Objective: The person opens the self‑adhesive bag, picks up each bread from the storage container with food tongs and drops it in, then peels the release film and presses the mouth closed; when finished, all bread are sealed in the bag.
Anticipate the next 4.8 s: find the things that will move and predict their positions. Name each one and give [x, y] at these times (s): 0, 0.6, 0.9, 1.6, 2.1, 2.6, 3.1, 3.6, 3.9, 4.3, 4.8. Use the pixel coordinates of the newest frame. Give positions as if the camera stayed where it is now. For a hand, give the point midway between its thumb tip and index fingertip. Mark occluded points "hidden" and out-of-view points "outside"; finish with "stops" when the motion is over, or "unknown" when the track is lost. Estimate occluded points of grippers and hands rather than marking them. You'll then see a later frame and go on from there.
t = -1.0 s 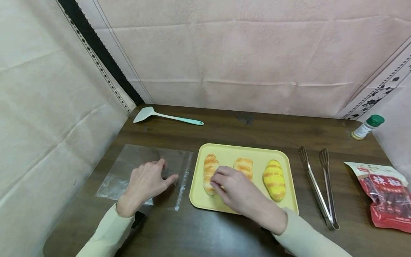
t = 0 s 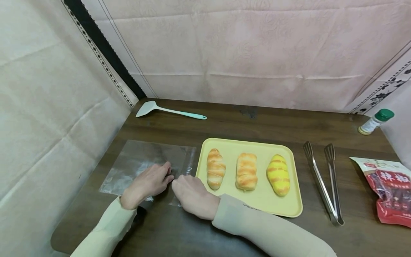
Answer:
left hand: [169, 177] [177, 177] [175, 173] [176, 173] [167, 170] [164, 171] [152, 167] [161, 172] [164, 169] stops
right hand: [181, 193] [181, 195] [181, 196] [181, 195] [177, 186] [177, 192] [176, 192] [177, 189] [188, 176] [256, 165] [326, 187]

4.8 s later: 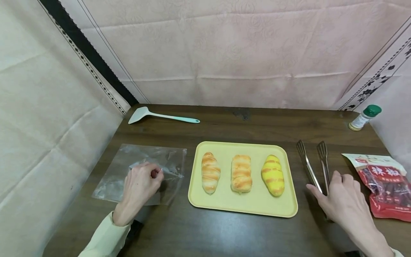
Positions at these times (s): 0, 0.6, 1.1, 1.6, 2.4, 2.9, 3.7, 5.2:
clear plastic self-adhesive bag: [142, 174] [141, 176] [142, 175] [142, 175] [143, 175] [143, 175] [143, 175] [150, 160]
tapered orange-striped bread roll: [210, 172] [210, 172] [210, 172] [210, 172] [207, 171] [207, 169] [206, 163] [159, 159]
metal food tongs: [319, 177] [321, 177] [327, 177] [285, 186] [229, 201] [231, 197] [235, 192] [193, 176]
left hand: [158, 174] [158, 176] [158, 175] [158, 175] [159, 174] [158, 174] [158, 173] [164, 167]
right hand: [320, 185] [323, 186] [331, 182] [292, 198] [240, 213] [245, 216] [250, 215] [205, 186]

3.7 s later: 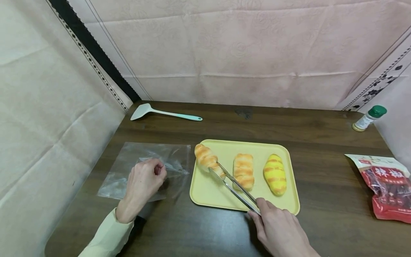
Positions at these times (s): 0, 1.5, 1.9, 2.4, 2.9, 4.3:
clear plastic self-adhesive bag: [145, 171] [153, 157] [147, 154] [148, 157] [150, 154] [146, 170]
tapered orange-striped bread roll: [209, 161] [162, 156] [155, 154] [155, 156] [146, 146] [139, 156]
metal food tongs: [238, 191] [195, 173] [188, 170] [182, 169] [176, 161] [176, 165]
left hand: [160, 170] [166, 164] [164, 164] [148, 160] [161, 163] [160, 166]
right hand: [252, 214] [207, 184] [198, 182] [195, 182] [189, 169] [186, 174]

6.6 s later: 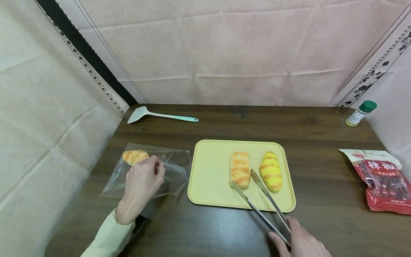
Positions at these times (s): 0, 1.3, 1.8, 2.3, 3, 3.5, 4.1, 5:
rectangular orange-striped bread: [240, 170] [240, 161] [226, 161] [190, 172] [165, 166] [163, 168] [156, 167] [154, 162]
metal food tongs: [264, 207] [266, 194] [260, 191] [233, 194] [201, 178] [198, 176] [190, 171] [189, 163]
right hand: [275, 226] [276, 217] [273, 215] [251, 211] [217, 191] [217, 187] [207, 177] [205, 168]

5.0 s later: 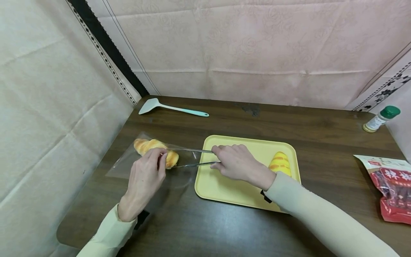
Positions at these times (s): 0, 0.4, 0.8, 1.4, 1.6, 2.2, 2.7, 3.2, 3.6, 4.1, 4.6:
metal food tongs: [198, 157] [197, 155] [197, 160] [198, 159] [198, 159] [204, 161] [234, 173] [261, 191] [287, 204] [310, 214] [309, 213]
right hand: [214, 163] [215, 161] [210, 171] [211, 169] [210, 167] [217, 171] [241, 184] [272, 210] [296, 225] [322, 232] [323, 236]

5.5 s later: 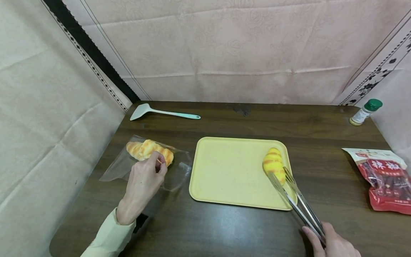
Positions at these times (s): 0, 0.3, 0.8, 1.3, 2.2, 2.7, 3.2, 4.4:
clear plastic self-adhesive bag: [146, 163] [146, 163] [146, 163] [146, 162] [147, 162] [149, 163] [149, 167] [150, 171]
yellow striped bread roll: [274, 166] [275, 167] [264, 161] [213, 166] [173, 167] [159, 161] [140, 166] [131, 173]
metal food tongs: [300, 206] [302, 207] [298, 201] [257, 187] [210, 165] [196, 158] [187, 158] [180, 163]
left hand: [160, 164] [160, 164] [159, 164] [157, 162] [158, 161] [164, 162] stops
right hand: [310, 228] [312, 231] [311, 224] [278, 200] [227, 164] [211, 157] [199, 155] [190, 159]

